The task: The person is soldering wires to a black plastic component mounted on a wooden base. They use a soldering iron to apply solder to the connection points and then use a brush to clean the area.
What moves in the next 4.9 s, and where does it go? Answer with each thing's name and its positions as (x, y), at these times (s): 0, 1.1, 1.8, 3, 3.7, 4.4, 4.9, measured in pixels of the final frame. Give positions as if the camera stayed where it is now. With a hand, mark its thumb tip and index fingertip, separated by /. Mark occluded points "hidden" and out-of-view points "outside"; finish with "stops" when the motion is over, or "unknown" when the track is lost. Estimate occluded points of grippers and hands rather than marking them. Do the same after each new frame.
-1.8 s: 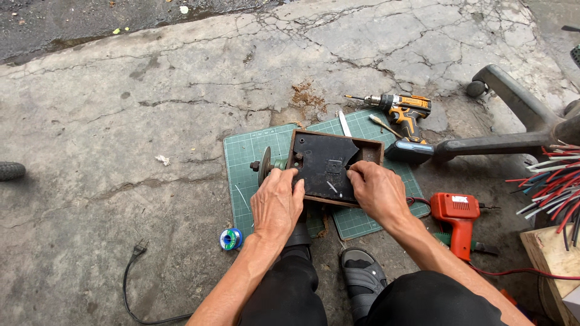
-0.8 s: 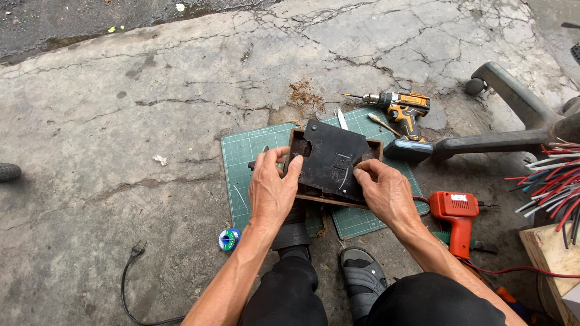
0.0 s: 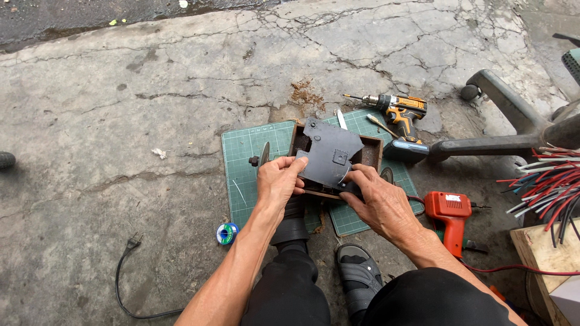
black notched plastic plate: (330, 155) (332, 150) (333, 146) (341, 140) (339, 143) (334, 148) (335, 150)
left hand: (304, 162)/(303, 164) (332, 190)/(334, 185) (327, 184)/(331, 184) (325, 177)/(325, 175) (321, 176)/(325, 173) (322, 181)/(320, 184) (325, 187)/(322, 190)
right hand: (344, 195)/(345, 182) (343, 189)/(345, 177) (344, 188)/(343, 176) (347, 183)/(349, 172) (345, 185)/(346, 174) (346, 189)/(345, 176) (342, 192)/(343, 178)

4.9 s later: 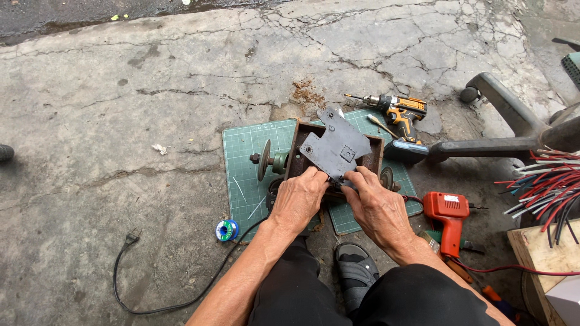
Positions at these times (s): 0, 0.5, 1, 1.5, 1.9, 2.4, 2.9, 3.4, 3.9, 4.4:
black notched plastic plate: (336, 147) (340, 145) (342, 143) (340, 143) (335, 146) (331, 148) (331, 148) (326, 150) stops
left hand: (326, 184)/(322, 186) (331, 185)/(332, 180) (335, 181)/(343, 182) (336, 179)/(339, 176) (335, 184)/(338, 182) (335, 185)/(342, 174) (335, 185)/(342, 172) (333, 188)/(339, 175) (321, 190)/(329, 181) (328, 190)/(333, 182)

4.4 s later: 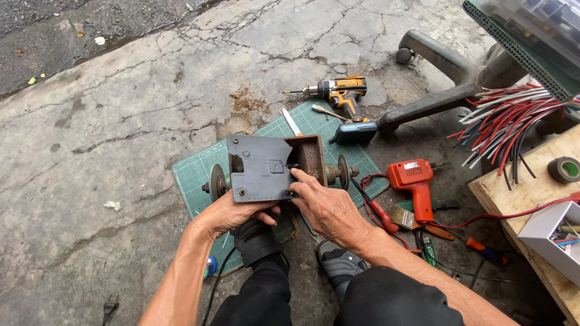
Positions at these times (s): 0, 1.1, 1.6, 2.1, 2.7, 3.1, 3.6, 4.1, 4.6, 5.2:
left hand: (276, 204)/(282, 192) (284, 197)/(287, 188) (281, 198)/(285, 190) (283, 197)/(285, 191) (282, 198)/(284, 189) (284, 198)/(286, 189) (286, 200)/(287, 191) (280, 199)/(277, 198) (273, 199)/(268, 202) (271, 202)/(272, 196)

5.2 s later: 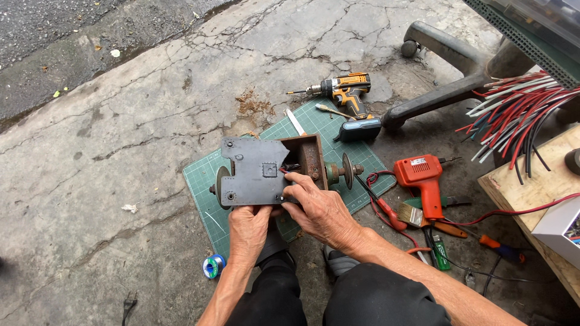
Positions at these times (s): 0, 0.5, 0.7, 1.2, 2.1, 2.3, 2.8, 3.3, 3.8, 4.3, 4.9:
black notched plastic plate: (255, 172) (256, 166) (255, 167) (256, 167) (257, 167) (259, 167) (257, 170) (273, 162) stops
left hand: (272, 201)/(273, 195) (274, 198)/(279, 196) (275, 199)/(278, 195) (273, 199)/(275, 194) (279, 201)/(278, 194) (277, 199)/(278, 195) (281, 196)/(284, 191) (281, 194)/(284, 187) (285, 194)/(289, 187) stops
right hand: (286, 204)/(286, 197) (284, 200)/(285, 193) (284, 200)/(285, 193) (285, 201)/(285, 192) (285, 201)/(285, 194) (285, 201)/(286, 193) (291, 200)/(287, 192) (295, 200)/(294, 191) (295, 200)/(292, 189) (293, 199)/(289, 182) (291, 200)/(287, 185)

